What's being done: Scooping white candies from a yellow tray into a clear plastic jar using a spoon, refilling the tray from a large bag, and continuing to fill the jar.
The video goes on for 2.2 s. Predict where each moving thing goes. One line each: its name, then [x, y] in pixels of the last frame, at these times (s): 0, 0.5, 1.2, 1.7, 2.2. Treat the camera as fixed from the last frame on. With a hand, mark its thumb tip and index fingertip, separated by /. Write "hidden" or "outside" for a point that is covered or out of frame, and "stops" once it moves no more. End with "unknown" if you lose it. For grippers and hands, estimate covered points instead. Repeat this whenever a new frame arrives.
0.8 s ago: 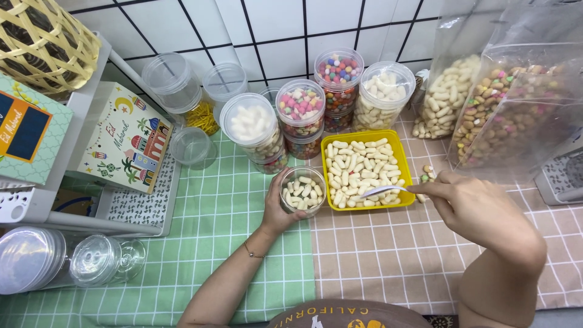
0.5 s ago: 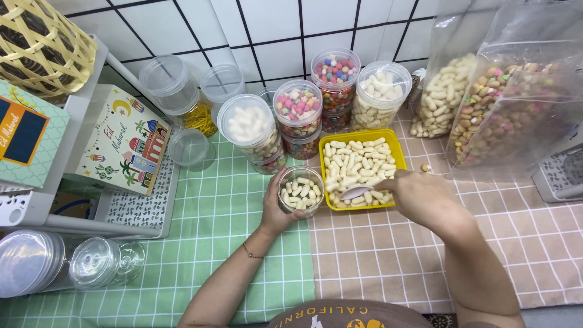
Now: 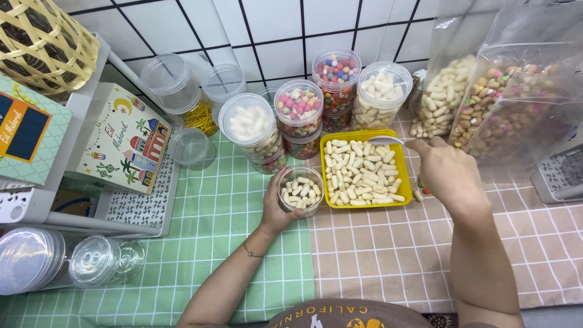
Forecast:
white plastic spoon: [390, 140] [380, 169] [391, 165] [372, 169] [378, 170]
right hand: [424, 156]/[408, 150] [398, 172]/[390, 166] [428, 167]/[401, 162] [394, 170]/[386, 164] [397, 174]/[390, 169]

